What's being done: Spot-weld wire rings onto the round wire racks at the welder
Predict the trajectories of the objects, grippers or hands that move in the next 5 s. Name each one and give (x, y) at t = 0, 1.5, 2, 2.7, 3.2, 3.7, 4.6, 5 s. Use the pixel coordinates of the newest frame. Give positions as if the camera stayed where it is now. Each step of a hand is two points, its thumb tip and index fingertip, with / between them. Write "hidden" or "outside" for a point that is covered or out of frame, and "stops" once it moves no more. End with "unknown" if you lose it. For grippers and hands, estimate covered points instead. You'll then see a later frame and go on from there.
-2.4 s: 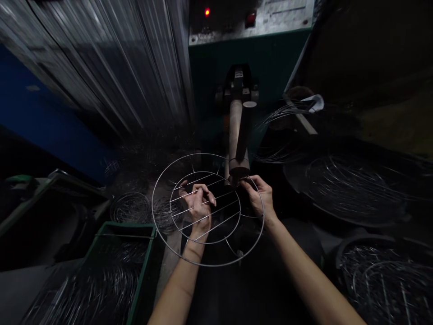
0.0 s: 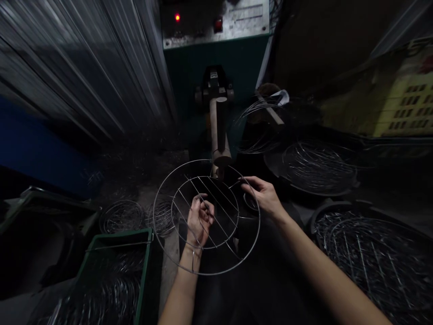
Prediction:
round wire rack: (206, 215) (202, 204) (197, 204) (195, 198) (193, 194) (194, 194) (196, 196) (192, 193)
left hand: (200, 200)/(206, 197) (198, 192)/(201, 193) (193, 194)/(194, 194) (191, 190)/(193, 191) (188, 185)/(191, 186) (190, 186)/(192, 187) (205, 196)/(194, 193) (205, 187)/(192, 190)
right hand: (241, 186)/(239, 180) (249, 204)/(246, 191) (233, 179)/(232, 178) (238, 189)/(236, 182) (230, 178)/(229, 177) (228, 174)/(227, 173) (242, 200)/(239, 197) (231, 177)/(230, 176)

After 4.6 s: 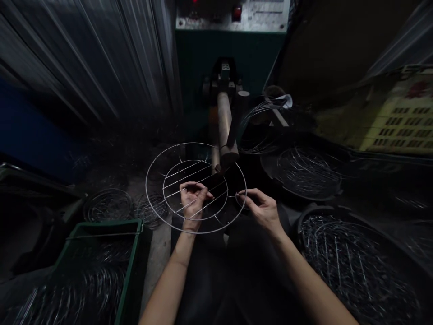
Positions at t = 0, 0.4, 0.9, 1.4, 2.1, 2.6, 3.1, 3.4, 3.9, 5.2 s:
round wire rack: (196, 189) (192, 185) (192, 183) (192, 181) (192, 183) (193, 181) (191, 180) (192, 179) (185, 185) (221, 234)
left hand: (206, 189)/(194, 185) (206, 180)/(192, 182) (204, 178)/(192, 180) (209, 181)/(193, 174) (208, 178)/(194, 177) (208, 174)/(195, 174) (208, 174)/(194, 173) (207, 174)/(195, 173) (198, 187)/(189, 185) (233, 245)/(226, 247)
right hand: (241, 196)/(238, 193) (232, 172)/(230, 171) (230, 169)/(229, 169) (234, 170)/(233, 168) (232, 182)/(232, 180) (230, 173)/(230, 172) (232, 177)/(233, 172) (261, 203)/(259, 199) (260, 217)/(258, 213) (288, 223)/(285, 216)

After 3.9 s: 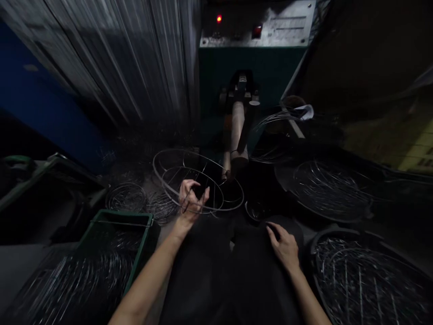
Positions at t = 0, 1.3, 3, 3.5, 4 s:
round wire rack: (196, 184) (227, 237) (237, 241) stops
thin wire ring: hidden hidden hidden (287, 137) (282, 185)
left hand: (208, 188)/(200, 184) (237, 250)/(230, 250) unknown
right hand: (270, 228)/(268, 223) (299, 238)/(298, 231) (286, 108)/(277, 110) (312, 126)/(302, 125) (288, 206)/(281, 201)

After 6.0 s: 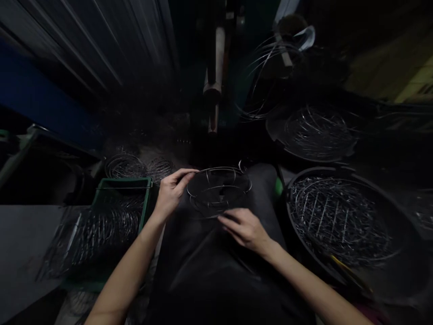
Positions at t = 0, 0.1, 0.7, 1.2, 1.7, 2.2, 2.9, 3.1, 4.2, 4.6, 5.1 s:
round wire rack: (219, 191) (219, 192) (221, 189) (222, 185) (220, 181) (210, 163) (206, 145) (206, 144) (207, 143) (214, 142) (208, 149)
thin wire ring: (218, 192) (218, 189) (221, 184) (222, 179) (220, 173) (209, 155) (204, 136) (204, 136) (206, 134) (216, 131) (208, 138)
left hand: (189, 174)/(193, 171) (196, 177)/(199, 175) (224, 166)/(225, 166) (223, 166)/(222, 170) (215, 163)/(213, 167) (204, 147)/(204, 152) (199, 130)/(199, 136) (199, 129)/(200, 134) (201, 126)/(202, 131) (201, 126)/(201, 131) (188, 136)/(189, 141)
right hand: (226, 227)/(219, 219) (237, 209)/(230, 199) (242, 173)/(237, 170) (244, 171)/(237, 168) (242, 168)/(232, 165) (228, 149)/(222, 148) (219, 132)/(218, 131) (219, 130)/(218, 129) (219, 128)/(219, 128) (244, 124)/(241, 121) (229, 138)/(227, 137)

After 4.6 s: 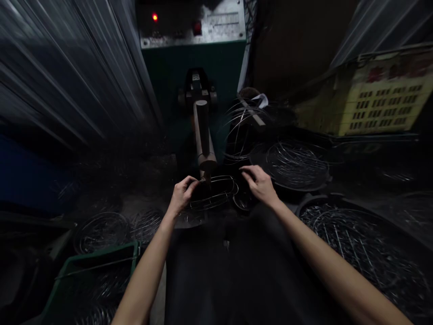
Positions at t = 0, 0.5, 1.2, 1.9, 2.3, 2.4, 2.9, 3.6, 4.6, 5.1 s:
round wire rack: (212, 194) (207, 203) (212, 226) (210, 205) (205, 199) (205, 199) (205, 193) (208, 194) (204, 196) (205, 199)
thin wire ring: (213, 185) (206, 195) (211, 220) (210, 200) (205, 194) (205, 193) (205, 189) (208, 188) (204, 192) (204, 193)
left hand: (197, 183)/(197, 187) (184, 195)/(185, 199) (213, 218)/(212, 212) (206, 203)/(205, 199) (201, 193)/(201, 189) (201, 192)/(201, 187) (201, 188)/(202, 183) stops
right hand: (240, 176)/(235, 173) (229, 193)/(226, 190) (219, 217)/(219, 214) (221, 197)/(218, 196) (216, 187)/(214, 187) (215, 186)/(213, 186) (215, 182)/(213, 182) (238, 183)/(234, 183) (213, 185)/(212, 184) (219, 181)/(218, 179)

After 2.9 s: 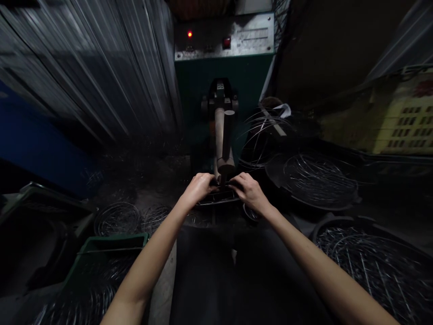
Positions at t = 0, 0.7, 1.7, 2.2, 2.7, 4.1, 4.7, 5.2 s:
left hand: (216, 189)/(217, 185) (216, 191)/(214, 186) (216, 190)/(218, 185) (216, 190)/(217, 186) (207, 191)/(206, 188) (216, 191)/(218, 186) (220, 189)/(219, 186) (216, 189)/(216, 186)
right hand: (230, 185)/(228, 185) (253, 190)/(249, 189) (229, 188)/(228, 187) (235, 185)/(233, 183) (246, 191)/(241, 192) (229, 187)/(230, 186) (235, 186)/(234, 184) (236, 186)/(234, 184)

